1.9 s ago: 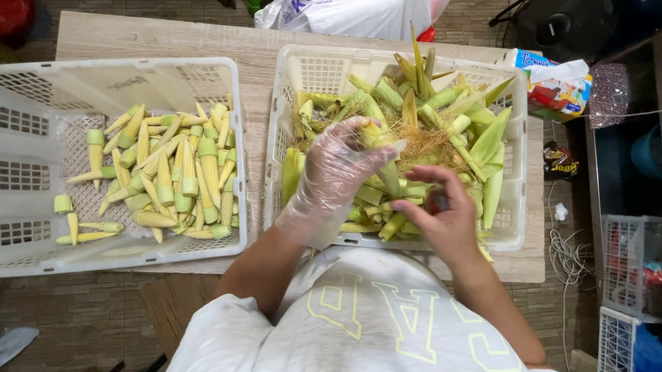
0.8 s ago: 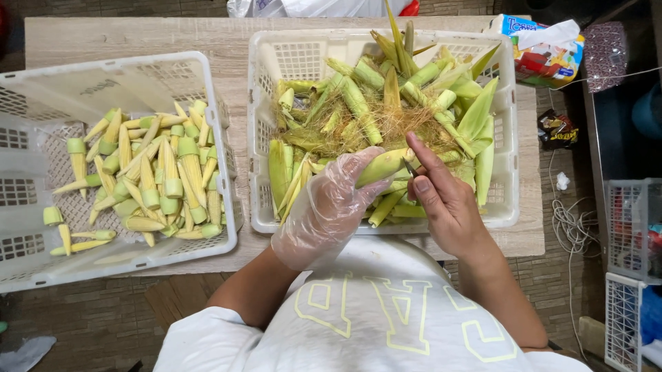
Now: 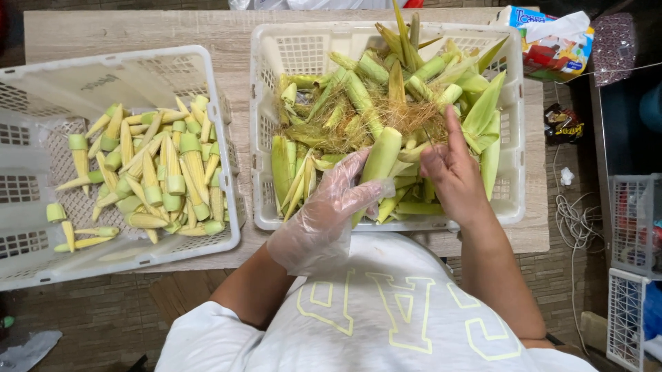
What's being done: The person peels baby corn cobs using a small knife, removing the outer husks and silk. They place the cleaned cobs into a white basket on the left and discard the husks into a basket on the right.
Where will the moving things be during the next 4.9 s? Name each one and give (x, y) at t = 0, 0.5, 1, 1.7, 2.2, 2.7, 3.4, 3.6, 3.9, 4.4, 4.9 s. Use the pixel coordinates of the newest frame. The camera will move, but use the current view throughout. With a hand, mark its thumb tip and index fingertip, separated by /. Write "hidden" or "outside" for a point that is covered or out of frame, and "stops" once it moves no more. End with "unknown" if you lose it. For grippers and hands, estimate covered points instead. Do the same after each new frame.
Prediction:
small knife with red handle: (429, 161) (438, 157) (453, 152) (416, 163) (387, 172) (386, 178) (393, 165) (392, 168) (391, 171) (391, 163) (416, 180)
baby corn cob: (376, 168) (378, 174) (369, 169) (359, 153) (363, 156) (375, 173) (369, 155) (374, 160) (378, 170) (370, 153) (371, 168)
broad pale green husk leaf: hidden hidden (395, 179) (402, 117) stops
left hand: (412, 189)/(399, 157) (393, 188)/(386, 143) (376, 145)/(368, 135) (380, 175)/(357, 136) (376, 178)/(351, 143) (384, 193)/(379, 161) (380, 178)/(356, 137) (381, 178)/(365, 145) (367, 173)/(381, 156) (377, 172)/(366, 142) (363, 170)/(383, 158)
right hand: (427, 146)/(440, 115) (398, 167)/(406, 158) (413, 162)/(423, 155) (424, 162)/(414, 119) (400, 176)/(398, 128) (397, 182)/(399, 134) (408, 172)/(407, 123) (405, 173)/(408, 121) (406, 174)/(406, 116) (406, 170)/(400, 122) (420, 179)/(412, 121)

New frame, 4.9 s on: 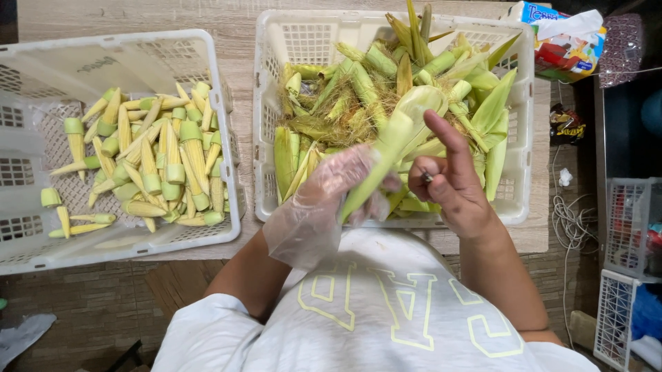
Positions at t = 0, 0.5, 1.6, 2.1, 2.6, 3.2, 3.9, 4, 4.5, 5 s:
small knife with red handle: (426, 177) (399, 166) (448, 143) (448, 143) (448, 149) (456, 148) (491, 139) (462, 144) (446, 158) (445, 166)
baby corn cob: (380, 162) (373, 128) (404, 163) (396, 168) (402, 162) (395, 162) (443, 121) (402, 139) (196, 93) (176, 82)
rolled light green husk: hidden hidden hidden (366, 170) (372, 153) (348, 131) (351, 133) stops
left hand: (372, 165)/(392, 153) (379, 152)/(368, 114) (397, 177)/(392, 154) (389, 159)/(398, 166) (381, 152)/(369, 145) (369, 122)/(367, 132) (420, 160)/(387, 113) (405, 159)/(386, 121) (226, 100)/(192, 79) (297, 49)/(291, 59)
right hand: (431, 176)/(425, 116) (409, 155)/(389, 127) (408, 152)/(414, 141) (412, 159)/(412, 140) (409, 147)/(425, 147) (427, 157)/(427, 138) (473, 135)/(463, 128) (432, 154)/(437, 142) (416, 162)/(417, 144) (415, 170)/(414, 154)

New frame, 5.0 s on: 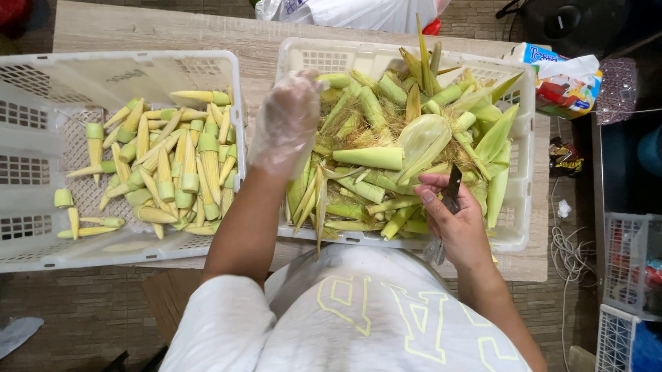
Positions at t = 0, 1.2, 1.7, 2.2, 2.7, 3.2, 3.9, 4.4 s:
small knife with red handle: (452, 191) (495, 189) (490, 195) (497, 200) (488, 197) (430, 191) (466, 211) (466, 184)
baby corn cob: hidden hidden hidden hidden hidden (378, 171) (464, 146) (416, 172)
left hand: (318, 75)/(312, 83) (328, 109)/(330, 101) (329, 110)/(331, 99) (332, 107)/(328, 98) (328, 114)/(322, 111) (386, 180)/(363, 130) (406, 201)/(390, 151) (435, 184)/(412, 153)
right hand: (423, 193)/(423, 178) (460, 183)/(480, 162) (458, 191)/(473, 170) (463, 196)/(475, 177) (456, 191)/(467, 171) (402, 186)/(403, 158) (470, 184)/(434, 191) (421, 195)/(432, 174)

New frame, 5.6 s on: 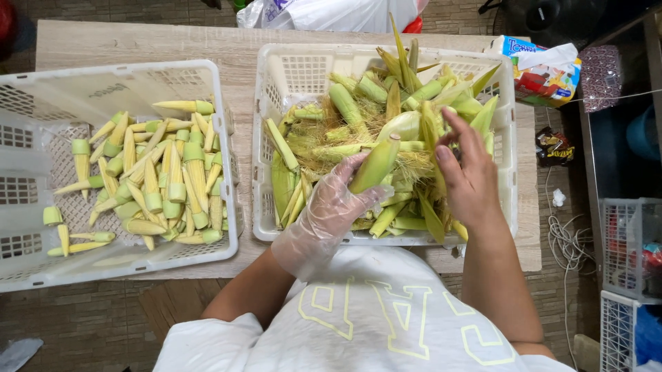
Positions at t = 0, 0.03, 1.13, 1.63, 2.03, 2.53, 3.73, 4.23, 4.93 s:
small knife with red handle: hidden hidden (397, 177) (400, 154) (398, 151) (406, 175) (421, 156) (418, 162) (440, 153)
baby corn cob: (374, 165) (374, 166) (377, 179) (380, 161) (377, 167) (369, 178) (375, 169) (374, 174) (403, 176)
small green husk strip: hidden hidden hidden hidden hidden hidden hidden (365, 146) (330, 110)
left hand: (388, 182)/(370, 155) (389, 181)/(369, 153) (373, 191)/(373, 159) (367, 189)/(373, 165) (382, 183)/(386, 158) (377, 190)/(367, 168) (366, 159)/(370, 153) (358, 153)/(355, 164) (340, 116)/(312, 121)
right hand: (445, 144)/(447, 112) (447, 151)/(440, 118) (408, 180)/(404, 149) (409, 163)/(402, 142) (414, 158)/(406, 142) (417, 157)/(397, 151) (384, 173)/(394, 164) (373, 177)/(394, 154) (409, 156)/(409, 146)

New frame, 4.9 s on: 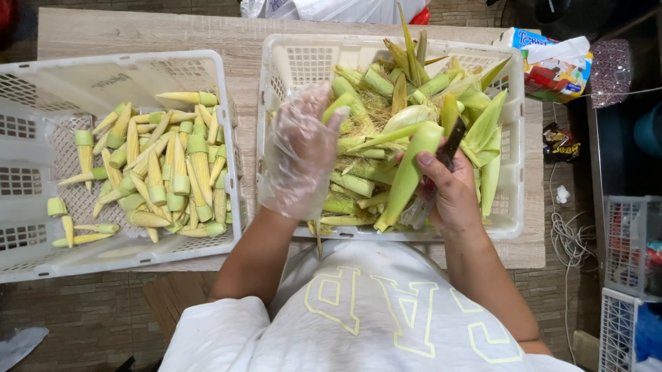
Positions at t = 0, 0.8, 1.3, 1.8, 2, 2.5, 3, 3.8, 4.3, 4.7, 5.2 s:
small knife with red handle: (448, 151) (417, 176) (415, 179) (410, 172) (405, 170) (407, 173) (432, 185) (407, 168) (439, 176) (405, 166) (415, 177)
baby corn cob: (410, 174) (396, 151) (398, 164) (391, 157) (387, 156) (393, 166) (389, 153) (392, 159) (379, 162) (383, 152) (391, 177)
small green husk strip: (337, 106) (312, 86) stops
left hand: (347, 112)/(319, 118) (405, 178)/(380, 138) (404, 191)/(387, 148) (386, 168)/(379, 147) (390, 173)/(371, 142) (399, 179)/(388, 157) (387, 161)/(385, 155) (394, 174)/(387, 147) (363, 161)/(391, 155) (389, 160)/(383, 144) (388, 168)/(401, 158)
right hand: (417, 154)/(416, 143) (431, 182)/(438, 131) (423, 186)/(438, 137) (424, 180)/(426, 128) (417, 178)/(424, 126) (417, 180)/(419, 127) (434, 186)/(437, 125) (420, 177)/(425, 128) (445, 177)/(439, 117) (421, 169)/(417, 120) (423, 182)/(424, 124)

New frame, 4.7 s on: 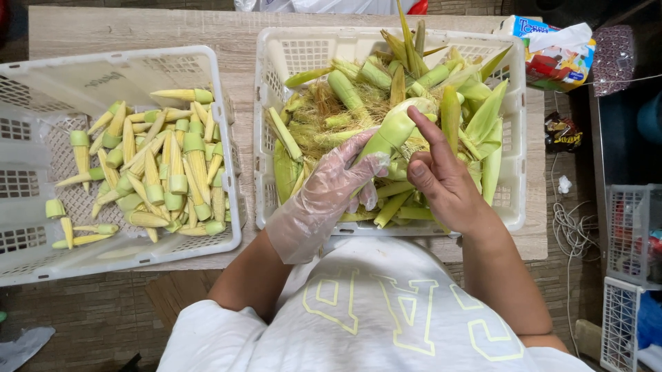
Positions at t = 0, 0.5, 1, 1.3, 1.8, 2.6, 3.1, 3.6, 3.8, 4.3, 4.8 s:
small knife with red handle: (403, 158) (413, 169) (400, 164) (397, 160) (412, 151) (433, 139) (442, 145) (446, 147) (440, 141) (443, 137) (474, 133)
baby corn cob: (381, 144) (388, 169) (373, 131) (375, 126) (354, 110) (397, 156) (387, 183) (396, 181) (395, 170) (394, 176) (419, 169)
light green husk with brown silk: hidden hidden hidden hidden hidden hidden (362, 179) (375, 187) (371, 157) (369, 147) (357, 127)
left hand: (386, 152)/(380, 136) (386, 161)/(398, 150) (381, 145)/(377, 122) (385, 154)/(376, 112) (367, 126)/(357, 83) (381, 156)/(380, 152) (371, 147)/(398, 171) (389, 163)/(402, 181) (396, 154)/(392, 152) (403, 144)/(401, 141) (392, 128)/(390, 151)
right hand: (420, 161)/(415, 110) (421, 174)/(423, 114) (411, 157)/(389, 127) (405, 157)/(395, 116) (384, 170)/(384, 142) (395, 148)/(399, 135) (411, 159)/(402, 136) (419, 159)/(408, 137) (413, 154)/(409, 132) (418, 148)/(412, 132) (453, 141)/(442, 123)

